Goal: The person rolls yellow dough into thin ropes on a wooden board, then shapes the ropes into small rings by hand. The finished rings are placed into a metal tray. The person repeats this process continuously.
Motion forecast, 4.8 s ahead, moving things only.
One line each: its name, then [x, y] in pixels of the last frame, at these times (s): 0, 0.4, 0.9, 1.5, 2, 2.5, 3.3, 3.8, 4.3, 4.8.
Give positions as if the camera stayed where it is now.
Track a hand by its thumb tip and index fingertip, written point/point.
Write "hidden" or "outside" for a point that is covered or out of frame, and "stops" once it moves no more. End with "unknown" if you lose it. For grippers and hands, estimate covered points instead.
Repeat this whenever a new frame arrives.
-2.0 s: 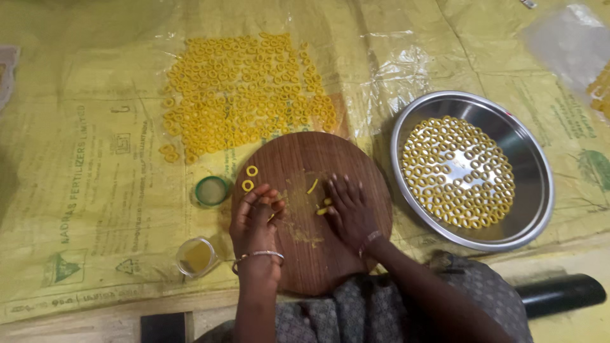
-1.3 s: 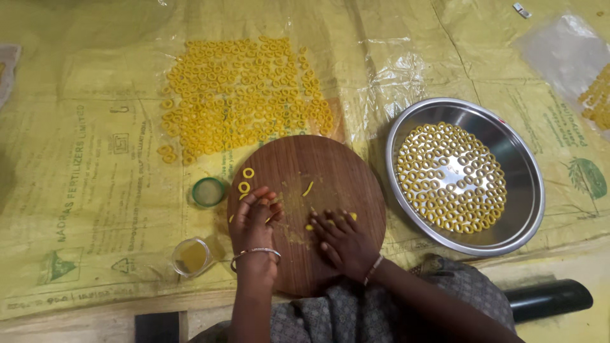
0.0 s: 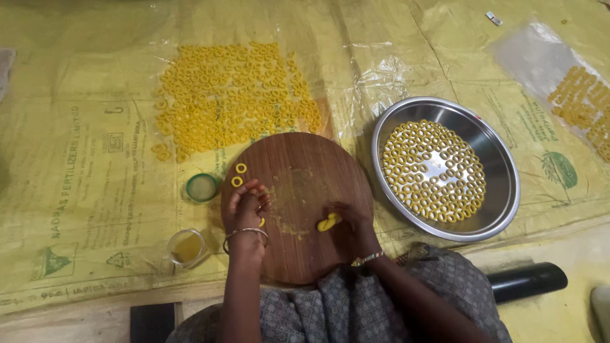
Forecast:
yellow dough piece: [329, 222] [320, 224] [329, 214] hidden hidden [332, 218] [323, 214] [322, 194] [321, 198] [324, 200]
right hand: [333, 217]/[332, 203] [323, 230]/[319, 221] [333, 221]/[329, 209] [288, 165]/[288, 137] [296, 199]/[289, 173] [316, 253]/[304, 227] [319, 231]/[314, 206] [294, 215]/[286, 190] [295, 220]/[288, 197] [300, 226]/[293, 201]

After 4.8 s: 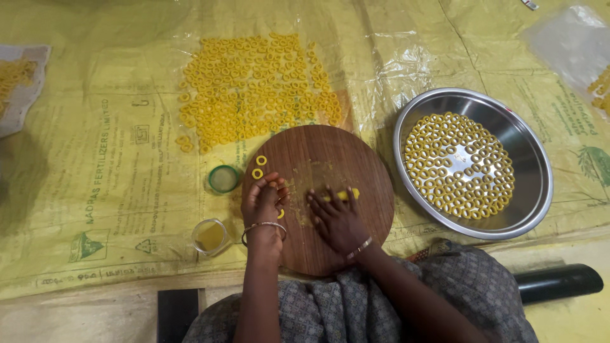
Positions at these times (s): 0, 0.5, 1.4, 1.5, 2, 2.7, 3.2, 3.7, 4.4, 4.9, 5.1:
right hand: [317, 220]/[310, 195] [319, 226]/[316, 201] [323, 228]/[321, 203] [321, 226]/[318, 201] [323, 215]/[322, 192] [329, 229]/[329, 202] [332, 229]/[331, 204] [333, 223]/[331, 198] [336, 217]/[337, 192] [342, 223]/[339, 199] [338, 211]/[336, 189]

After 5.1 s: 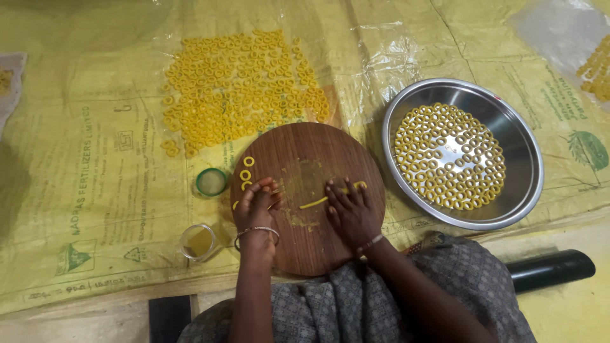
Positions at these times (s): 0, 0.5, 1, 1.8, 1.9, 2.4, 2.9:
yellow dough piece: [338, 192] [333, 192] [332, 193] [350, 183] [348, 184] stops
left hand: [267, 186]/[268, 180] [263, 187]/[266, 180] [260, 186]/[265, 181] [312, 209]/[311, 197] [310, 206]/[309, 195] [327, 200]/[322, 201] [324, 199]/[321, 198]
right hand: [331, 208]/[329, 186] [331, 203]/[329, 180] [333, 203]/[330, 180] [365, 199]/[355, 189] [355, 205]/[348, 196] [330, 216]/[329, 209] [344, 205]/[341, 201]

